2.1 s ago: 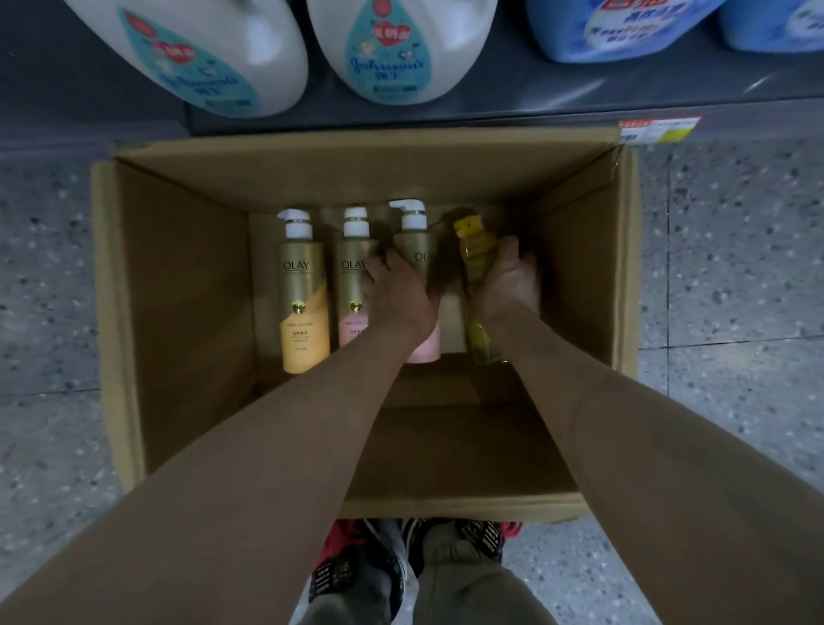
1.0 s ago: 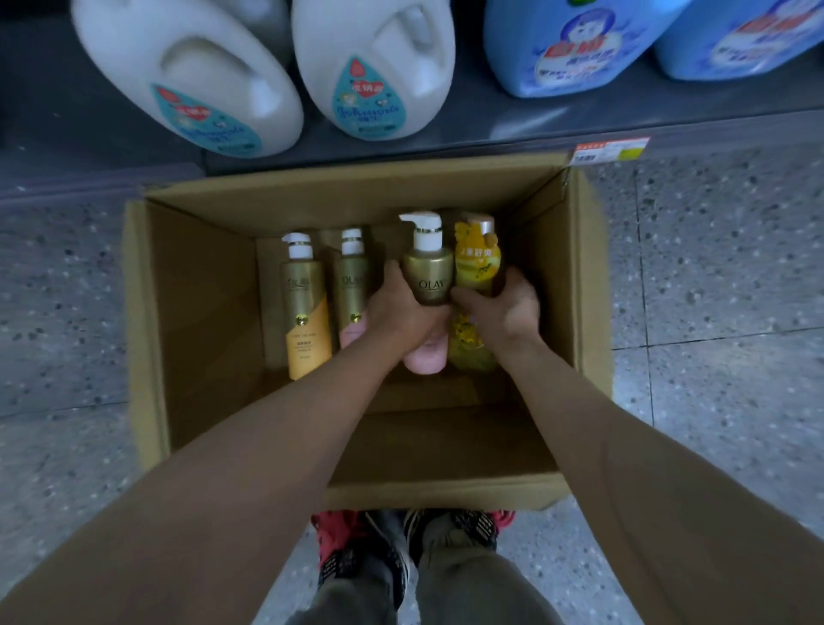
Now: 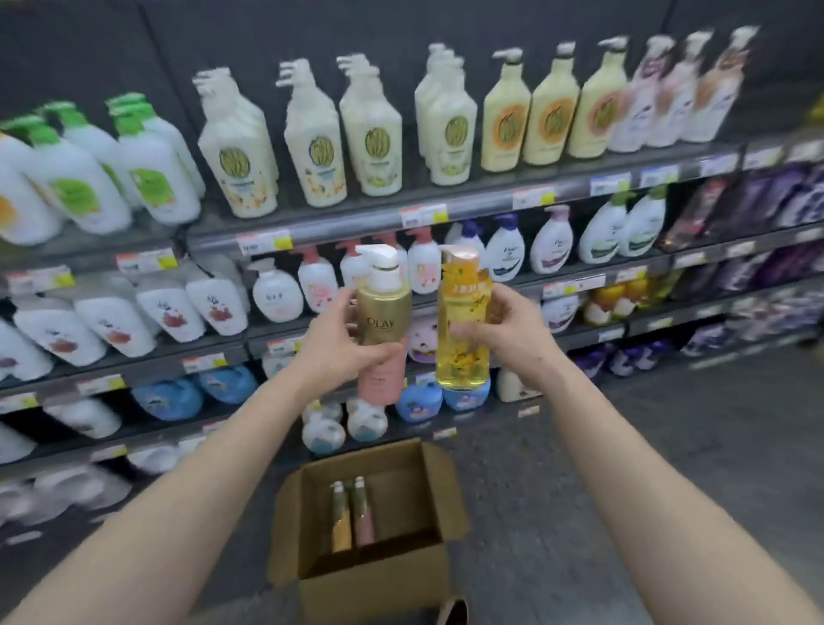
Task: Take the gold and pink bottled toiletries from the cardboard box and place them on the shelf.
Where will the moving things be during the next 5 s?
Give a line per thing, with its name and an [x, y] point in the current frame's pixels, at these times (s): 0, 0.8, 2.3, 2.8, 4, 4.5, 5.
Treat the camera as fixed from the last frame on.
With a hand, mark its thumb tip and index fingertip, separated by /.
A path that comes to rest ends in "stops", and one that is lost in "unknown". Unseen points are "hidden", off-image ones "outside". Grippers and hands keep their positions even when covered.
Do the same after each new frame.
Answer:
gold and pink Olay pump bottle: [382, 330] [812, 163] outside outside outside outside [802, 90]
yellow Lux pump bottle: [463, 320] outside outside outside outside stops
left hand: [400, 348]/[377, 295] outside outside outside outside outside outside
right hand: [455, 330]/[459, 306] outside outside outside outside outside outside

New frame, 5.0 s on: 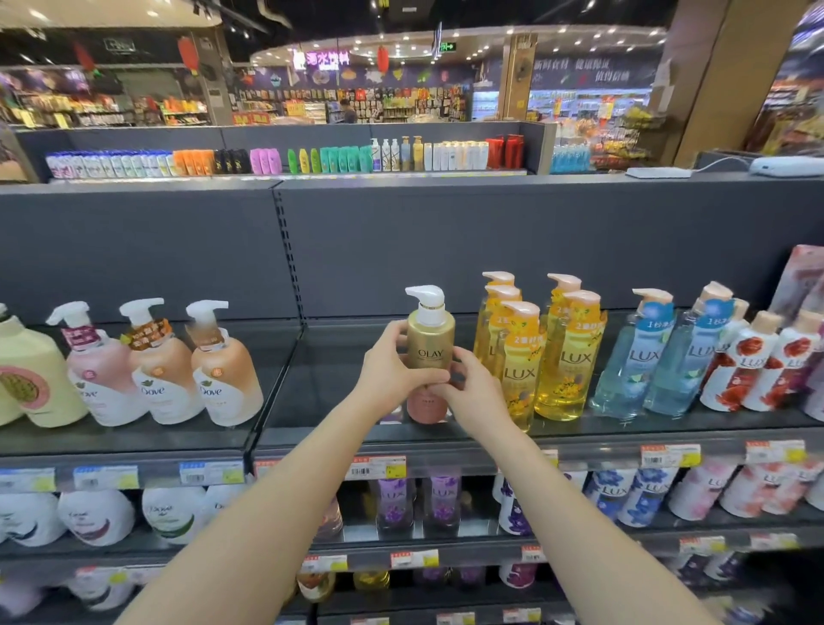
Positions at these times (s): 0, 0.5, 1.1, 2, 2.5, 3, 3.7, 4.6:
left hand: [448, 375]/[422, 328] [434, 380]/[419, 335] [437, 390]/[397, 332] outside unknown
right hand: [432, 381]/[440, 348] [434, 386]/[438, 347] [434, 392]/[461, 360] outside outside outside outside outside

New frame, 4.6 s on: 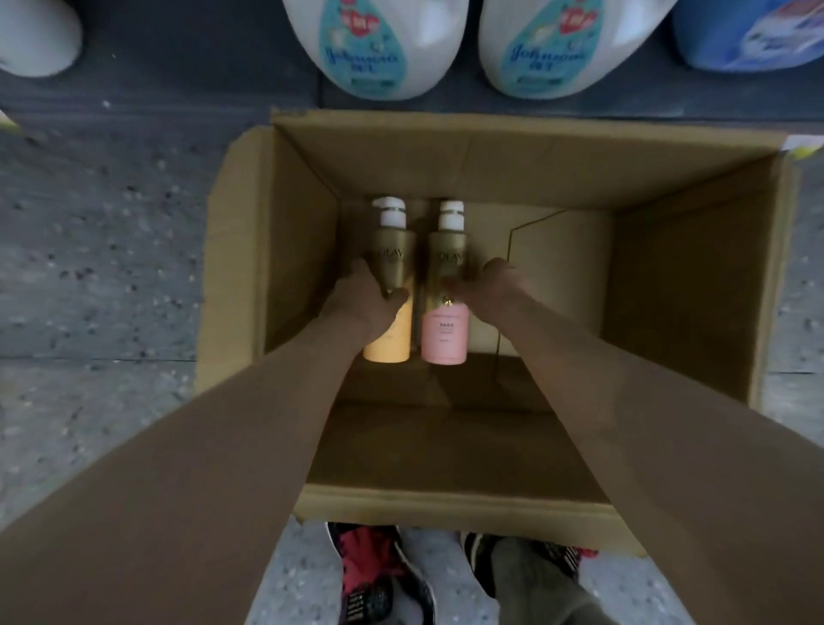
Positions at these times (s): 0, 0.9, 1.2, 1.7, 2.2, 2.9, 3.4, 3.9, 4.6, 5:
gold and pink Olay pump bottle: [447, 286] [476, 289] [759, 244] hidden hidden hidden hidden hidden hidden hidden
gold and orange Olay pump bottle: [390, 283] [412, 285] [495, 276] hidden hidden hidden hidden hidden hidden hidden
left hand: [406, 290]/[370, 264] [435, 302]/[394, 258] [578, 397]/[449, 189] unknown
right hand: [438, 276]/[468, 278] [452, 312]/[473, 283] [758, 405]/[750, 242] unknown

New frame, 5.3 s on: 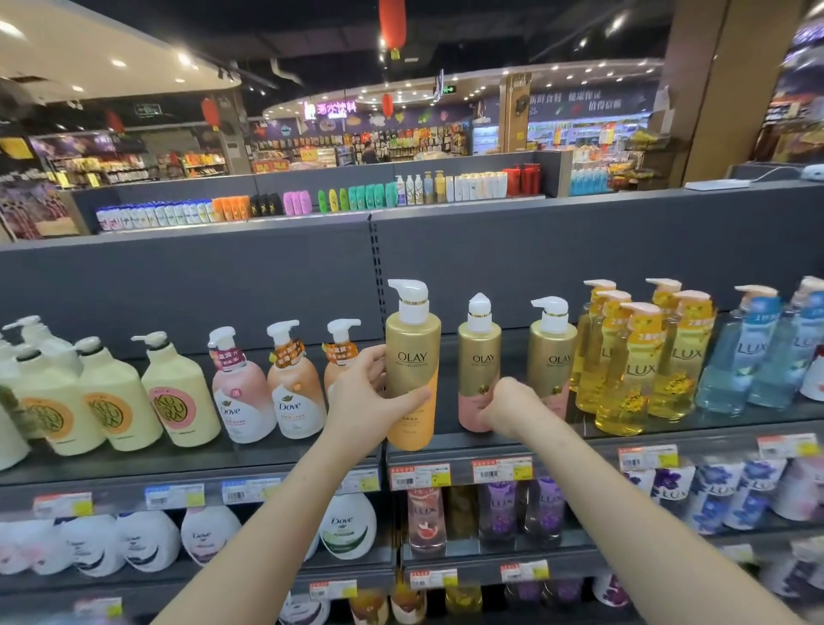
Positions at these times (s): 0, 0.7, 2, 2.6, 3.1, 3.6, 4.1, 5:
gold and pink Olay pump bottle: [550, 365] [550, 365] [550, 365] [550, 365] [550, 365] [541, 362] [533, 361] [530, 360]
left hand: [428, 392]/[399, 349] [433, 397]/[409, 359] [461, 412]/[447, 388] [478, 402]/[469, 393] [526, 413]/[512, 394] [538, 400]/[522, 378] [531, 396]/[522, 378] [631, 395]/[606, 374]
right hand: [481, 412]/[493, 401] [414, 398]/[416, 370] [497, 392]/[502, 379] [484, 394]/[497, 368] [558, 397]/[564, 389] [548, 396]/[553, 373] [536, 392]/[547, 368] [649, 398]/[652, 375]

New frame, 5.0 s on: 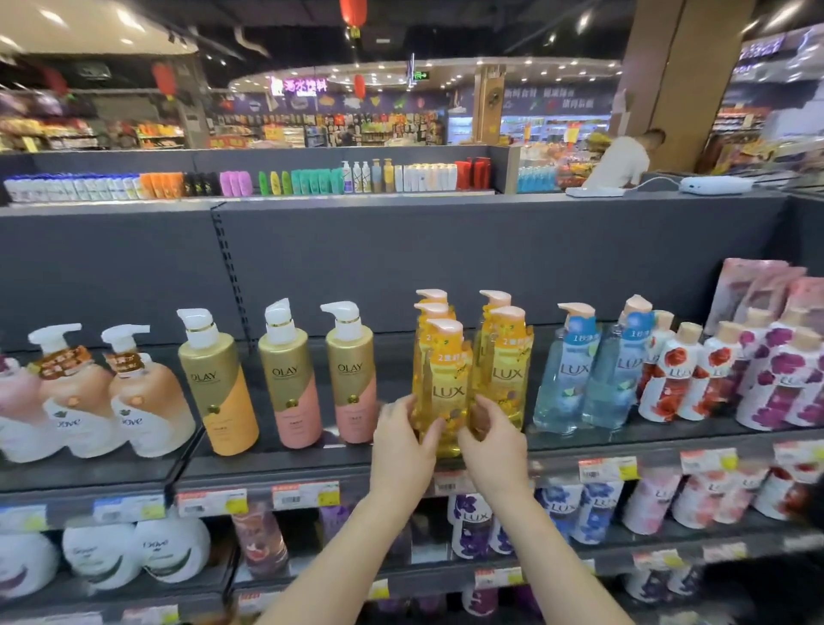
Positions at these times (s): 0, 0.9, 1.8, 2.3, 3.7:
yellow Lux pump bottle: [444, 388] [440, 385] [440, 377] stops
left hand: [441, 418]/[424, 394] [436, 426]/[419, 402] [434, 418]/[423, 394] [437, 417]/[419, 387] [485, 405]/[471, 394]
right hand: [460, 422]/[472, 396] [448, 423]/[459, 393] [446, 414]/[459, 385] [450, 411]/[459, 387] [501, 408]/[513, 388]

